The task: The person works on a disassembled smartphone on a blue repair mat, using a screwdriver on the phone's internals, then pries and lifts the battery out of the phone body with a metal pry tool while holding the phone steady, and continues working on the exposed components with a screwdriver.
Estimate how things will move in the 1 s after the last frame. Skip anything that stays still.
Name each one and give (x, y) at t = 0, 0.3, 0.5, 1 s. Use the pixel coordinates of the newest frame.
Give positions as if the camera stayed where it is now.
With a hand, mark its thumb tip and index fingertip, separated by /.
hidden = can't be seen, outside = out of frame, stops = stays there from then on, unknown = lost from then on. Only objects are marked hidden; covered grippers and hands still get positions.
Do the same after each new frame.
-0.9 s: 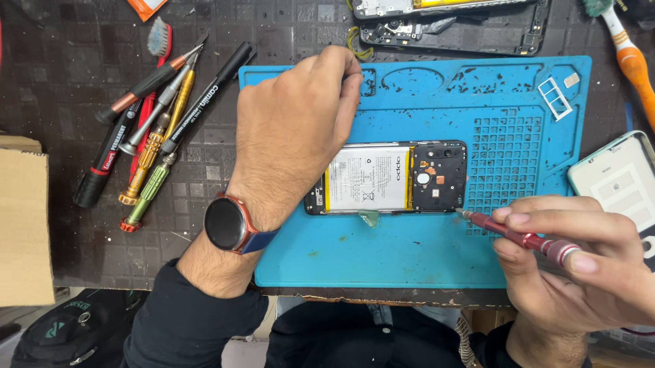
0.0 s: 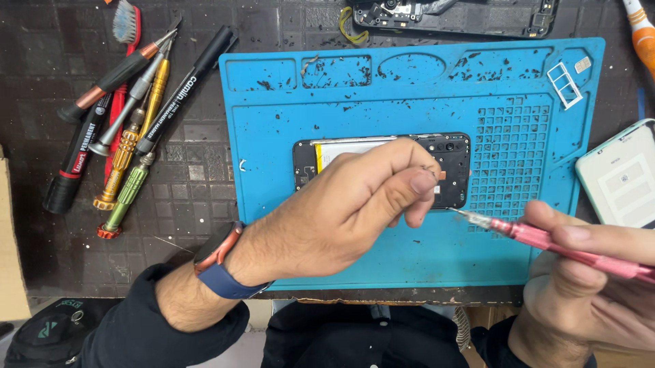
pink precision screwdriver: (553, 243) (538, 248) (532, 250) (523, 242)
left hand: (424, 175)/(423, 201) (429, 174)/(429, 200) (428, 171)/(419, 198) (432, 175)/(414, 190)
right hand: (547, 235)/(563, 234) (559, 243)/(559, 241) (558, 237)/(557, 239) (541, 238)/(577, 242)

